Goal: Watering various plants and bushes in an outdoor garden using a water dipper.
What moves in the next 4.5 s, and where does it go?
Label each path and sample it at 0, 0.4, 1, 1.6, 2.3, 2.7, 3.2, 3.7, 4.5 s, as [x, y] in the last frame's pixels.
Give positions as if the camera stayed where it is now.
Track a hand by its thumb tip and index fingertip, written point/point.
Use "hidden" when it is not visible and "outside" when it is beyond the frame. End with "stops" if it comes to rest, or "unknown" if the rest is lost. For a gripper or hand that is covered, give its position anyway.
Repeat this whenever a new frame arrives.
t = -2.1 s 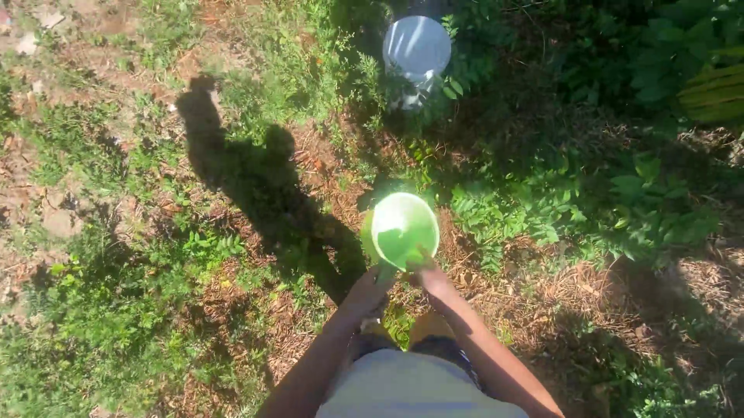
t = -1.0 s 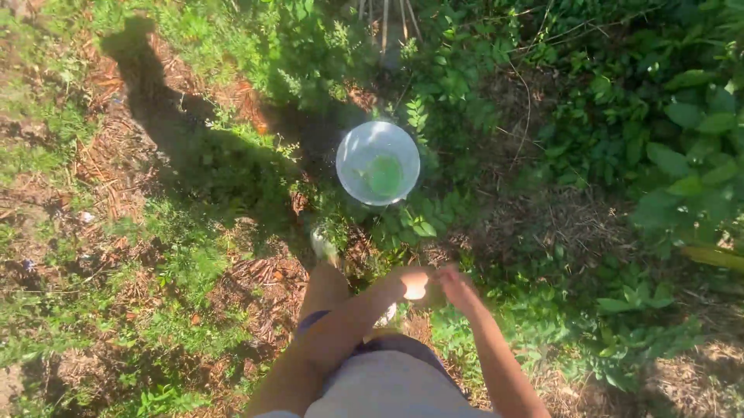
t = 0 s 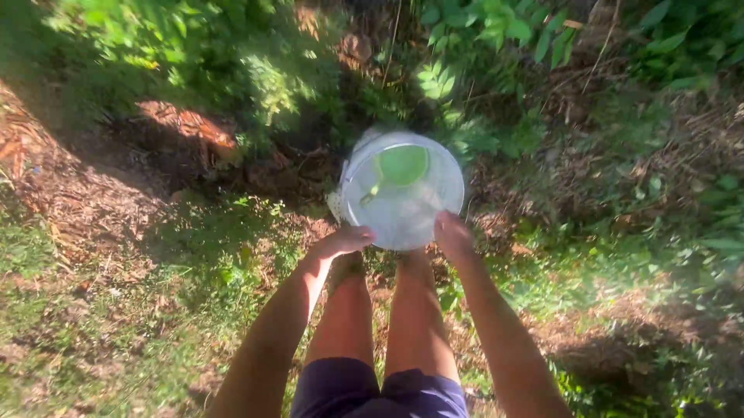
green plastic water dipper: [401, 166] [401, 166] [380, 164] [394, 179] [456, 312] [630, 388] [653, 323] outside outside
left hand: [372, 237]/[375, 232] [383, 189]/[366, 176] [377, 191]/[369, 186] [375, 235]/[372, 231] [366, 399]/[364, 369] [516, 414]/[513, 400] [588, 381]/[587, 366] outside outside
right hand: [435, 222]/[439, 219] [438, 200]/[440, 193] [433, 189]/[438, 191] [442, 208]/[436, 210] [486, 346]/[478, 329] [605, 400]/[588, 380] outside [647, 405]/[627, 375] outside

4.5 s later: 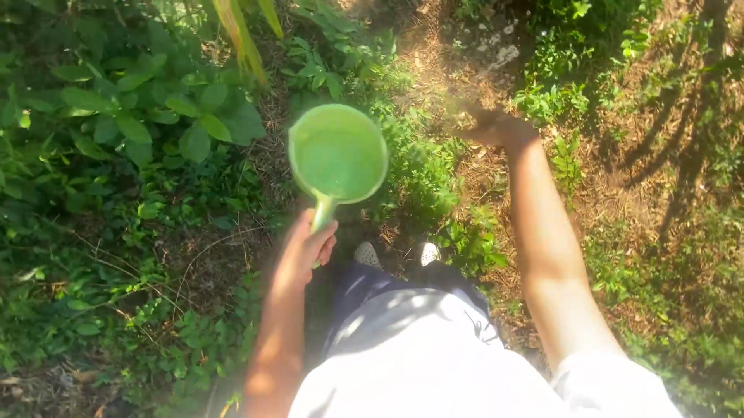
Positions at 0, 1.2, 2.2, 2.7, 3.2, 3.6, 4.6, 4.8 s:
green plastic water dipper: [337, 156] [686, 134] outside outside outside outside outside outside
left hand: [337, 224]/[332, 225] [591, 104]/[604, 120] outside outside outside outside outside outside
right hand: [456, 97]/[468, 79] [678, 174]/[692, 161] outside outside outside outside outside outside

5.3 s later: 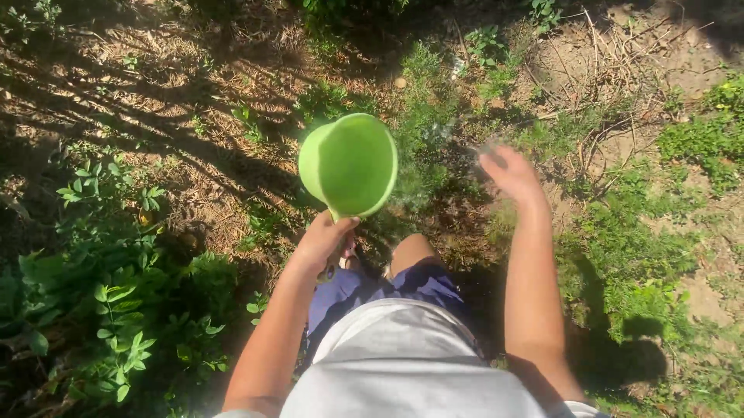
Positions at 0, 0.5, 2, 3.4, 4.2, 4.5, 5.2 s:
green plastic water dipper: [349, 166] [361, 102] [360, 21] [305, 34] outside outside outside
left hand: [357, 221]/[353, 226] [373, 155]/[371, 155] [348, 80]/[346, 77] [245, 40]/[265, 53] outside outside outside
right hand: [493, 144]/[487, 145] [483, 131]/[471, 137] [413, 57]/[392, 55] [331, 48]/[343, 14] outside outside outside

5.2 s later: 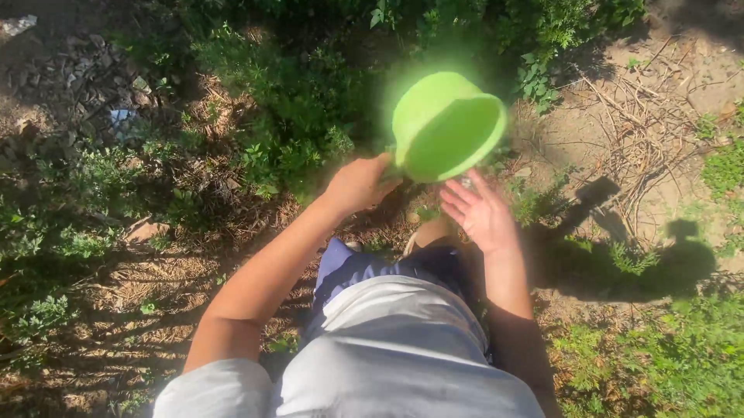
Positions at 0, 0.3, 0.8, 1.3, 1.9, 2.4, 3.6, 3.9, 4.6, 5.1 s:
green plastic water dipper: [448, 128] [478, 60] outside outside [457, 196] [353, 364] outside outside outside outside
left hand: [406, 193]/[405, 184] [410, 127]/[408, 104] outside outside [422, 150]/[423, 159] [359, 303]/[366, 307] outside outside outside outside
right hand: [481, 189]/[470, 178] [461, 117]/[443, 114] outside [546, 134]/[563, 145] [481, 252]/[481, 250] [317, 394]/[327, 402] outside outside outside outside

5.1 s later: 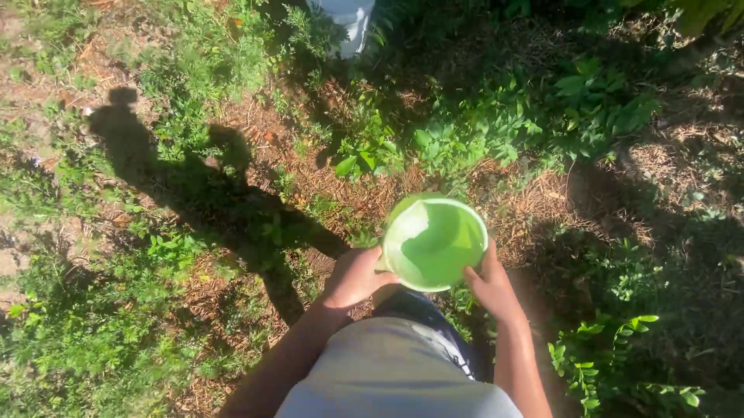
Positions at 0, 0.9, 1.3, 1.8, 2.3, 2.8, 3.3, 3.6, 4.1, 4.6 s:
green plastic water dipper: [434, 242] outside outside outside outside [333, 26] [342, 36] [353, 18] outside outside
left hand: [400, 278]/[387, 259] [305, 22]/[292, 27] outside outside outside [332, 30]/[328, 36] [345, 47]/[341, 46] [351, 23]/[348, 28] outside outside
right hand: [467, 270]/[480, 234] [352, 15]/outside outside outside outside [369, 12]/[383, 12] [379, 7]/[384, 13] outside/[381, 5] [379, 0]/[381, 11] outside

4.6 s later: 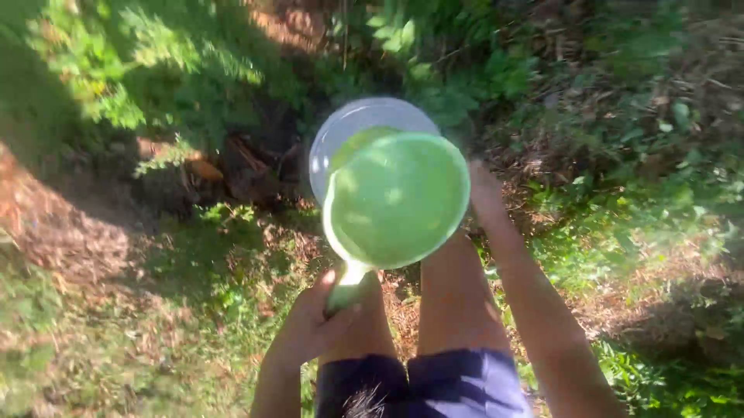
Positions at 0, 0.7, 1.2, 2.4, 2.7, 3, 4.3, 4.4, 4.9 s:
green plastic water dipper: [393, 199] outside outside outside outside outside outside outside outside
left hand: [356, 312]/[349, 280] outside outside outside outside outside outside outside outside
right hand: [487, 159]/[473, 161] outside outside outside outside outside outside outside outside

